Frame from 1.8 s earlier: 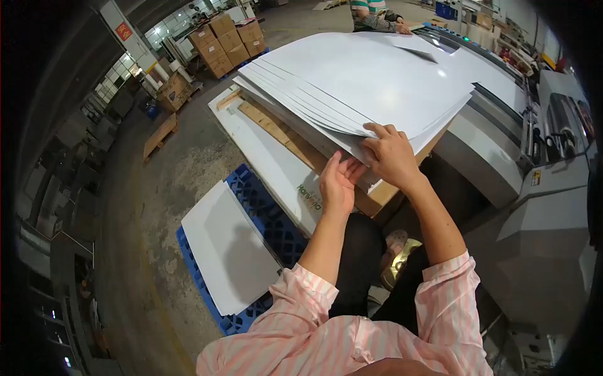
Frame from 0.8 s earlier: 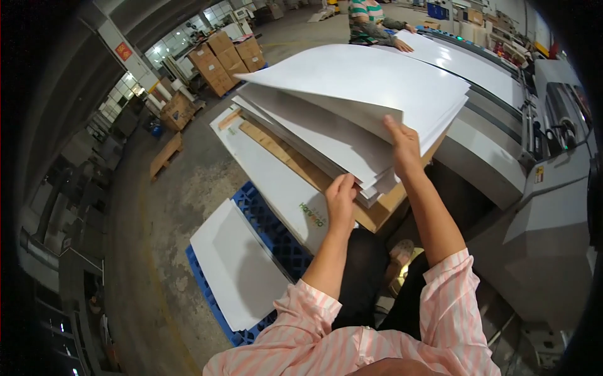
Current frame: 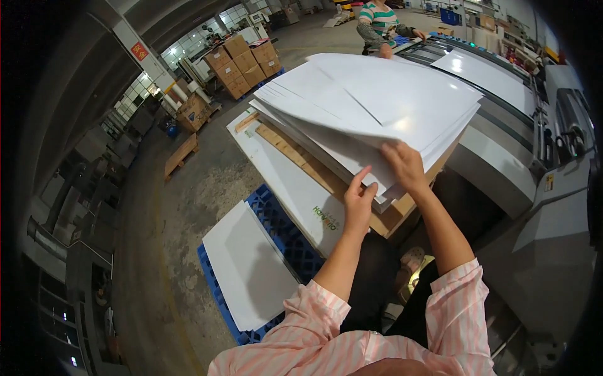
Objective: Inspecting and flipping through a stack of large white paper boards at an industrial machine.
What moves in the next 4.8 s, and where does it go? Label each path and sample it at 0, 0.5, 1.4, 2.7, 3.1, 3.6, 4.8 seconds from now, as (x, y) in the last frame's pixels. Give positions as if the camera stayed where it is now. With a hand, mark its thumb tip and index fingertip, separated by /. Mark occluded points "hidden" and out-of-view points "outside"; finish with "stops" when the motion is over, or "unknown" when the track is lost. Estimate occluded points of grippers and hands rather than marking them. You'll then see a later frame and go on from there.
bunch of large white paper boards: (369, 105) (370, 110) (372, 109) (359, 103) (370, 100) (384, 108) (388, 105)
left hand: (376, 184)/(371, 169) (357, 179)/(344, 168) (359, 176)/(358, 166) (375, 184)/(377, 189) (372, 178)/(378, 171) (357, 174)/(369, 175) (368, 162)/(373, 162)
right hand: (380, 153)/(384, 153) (391, 172)/(380, 161) (381, 171)/(381, 164) (382, 166)/(380, 160) (386, 153)/(386, 155) (372, 178)/(372, 170) (440, 237)/(429, 247)

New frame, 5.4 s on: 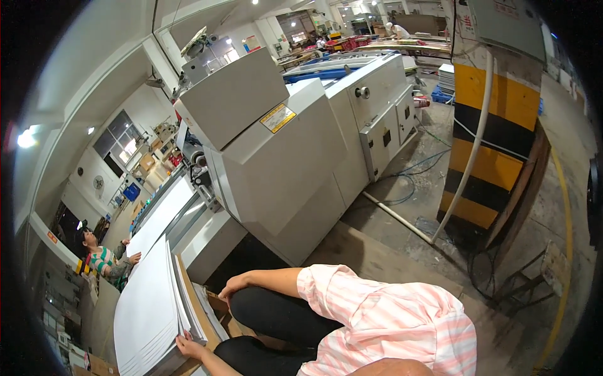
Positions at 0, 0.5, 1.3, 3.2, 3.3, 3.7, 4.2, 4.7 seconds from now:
right hand: (219, 297)/(229, 306) (220, 285)/(228, 295) (223, 281)/(229, 291) (218, 281)/(224, 292) (217, 281)/(223, 291) (227, 289)/(233, 298) (225, 281)/(230, 291) (222, 266)/(226, 276)

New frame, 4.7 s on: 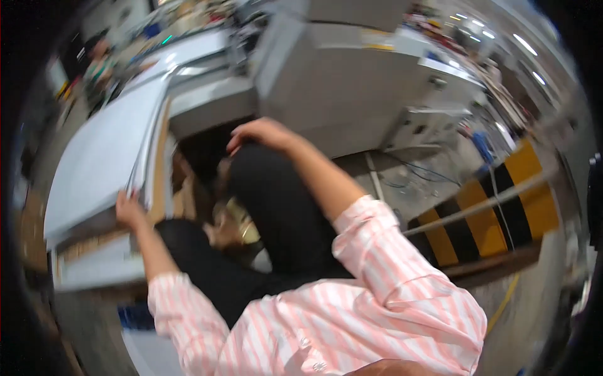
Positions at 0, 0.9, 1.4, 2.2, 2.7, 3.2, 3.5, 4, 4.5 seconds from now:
bunch of large white paper boards: (106, 155) (100, 166) (94, 161) (94, 165) (94, 161) (90, 160) (90, 151) (92, 157) (95, 161)
left hand: (124, 192)/(123, 188) (133, 186)/(138, 185) (134, 190)/(134, 187) (121, 202)/(120, 200) (128, 199)/(127, 199) (128, 194)/(122, 200) (136, 196)/(141, 197) (127, 198)/(128, 193) (127, 201)/(120, 210)
right hand: (236, 131)/(231, 144) (223, 159)/(227, 170) (135, 178)/(133, 173) (140, 175)/(137, 175) (128, 186)/(135, 180) (122, 181)/(118, 178) (116, 155)/(116, 159) (127, 184)/(124, 180) (129, 179)/(126, 180)

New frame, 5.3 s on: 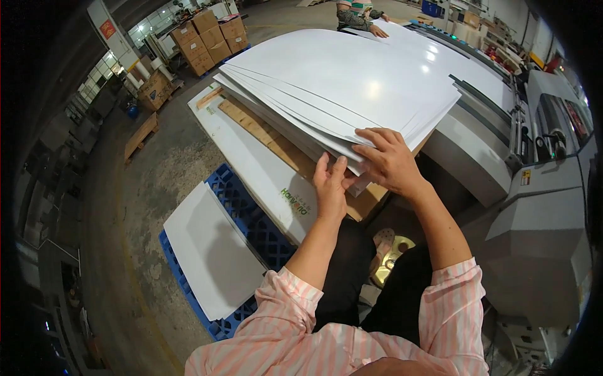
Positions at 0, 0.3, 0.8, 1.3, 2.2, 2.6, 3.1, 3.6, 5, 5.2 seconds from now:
bunch of large white paper boards: (344, 86) (343, 81) (331, 76) (330, 81) (356, 99) (370, 101) (372, 101) (369, 104) (361, 98) (359, 100)
left hand: (343, 158)/(335, 147) (342, 157)/(334, 146) (352, 166)/(357, 169) (347, 158)/(350, 151) (340, 161)/(347, 161) (341, 163)/(347, 161) (341, 163)/(348, 163) (340, 163)/(347, 164) (344, 162)/(349, 166) (342, 161)/(346, 158)
right hand: (368, 161)/(359, 147) (365, 149)/(358, 135) (374, 133)/(368, 129) (361, 155)/(361, 138) (573, 264)/(550, 270) (563, 297)/(542, 299) (542, 261)/(504, 256) (512, 240)/(466, 232) (362, 165)/(361, 159) (366, 160)/(365, 154)

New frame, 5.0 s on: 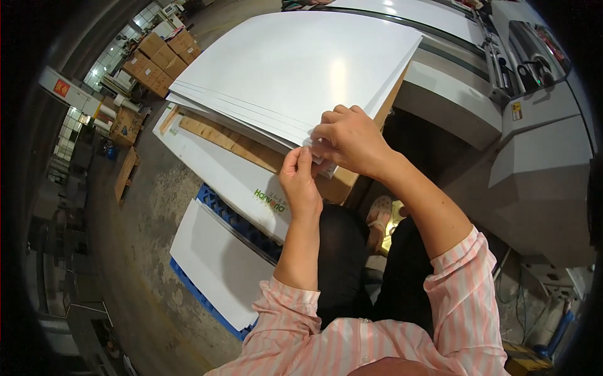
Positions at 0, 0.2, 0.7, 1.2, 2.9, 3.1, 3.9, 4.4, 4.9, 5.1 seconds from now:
bunch of large white paper boards: (301, 73) (300, 76) (296, 78) (294, 77) (289, 67) (288, 70) (288, 67) (285, 66) (283, 69) (287, 65)
left hand: (303, 147)/(311, 150) (302, 147)/(307, 141) (278, 155)/(282, 139) (301, 150)/(287, 139) (296, 151)/(284, 139) (282, 154)/(283, 140) (304, 146)/(286, 139) (312, 151)/(315, 153) (294, 148)/(303, 139) (299, 145)/(304, 133)
right hand: (323, 145)/(321, 139) (327, 138)/(324, 131) (324, 146)/(328, 141) (317, 134)/(328, 130) (327, 137)/(321, 131) (320, 143)/(323, 135) (313, 132)/(310, 121) (311, 130)/(307, 124) (314, 137)/(310, 127) (306, 141)/(302, 127)

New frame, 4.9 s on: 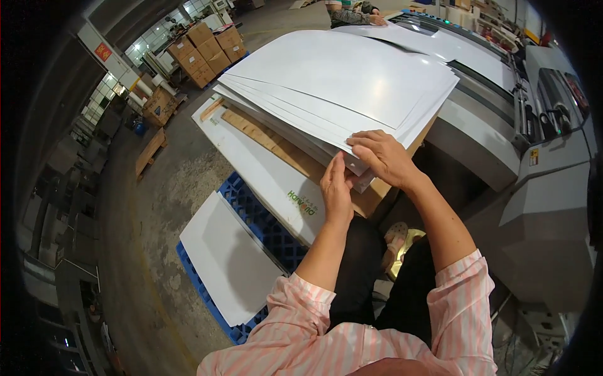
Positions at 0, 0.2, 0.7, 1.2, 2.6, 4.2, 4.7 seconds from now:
bunch of large white paper boards: (341, 86) (345, 83) (345, 87) (343, 87) (386, 85) stops
left hand: (337, 158)/(346, 152) (343, 156)/(347, 147) (341, 161)/(326, 150) (340, 158)/(337, 150) (322, 151)/(328, 147) (309, 145)/(316, 139) (310, 143)/(311, 142)
right hand: (358, 151)/(354, 142) (351, 153)/(348, 140) (361, 151)/(352, 140) (363, 164)/(357, 147) (334, 150)/(334, 146) (329, 149)/(341, 144) (337, 140)/(348, 138)

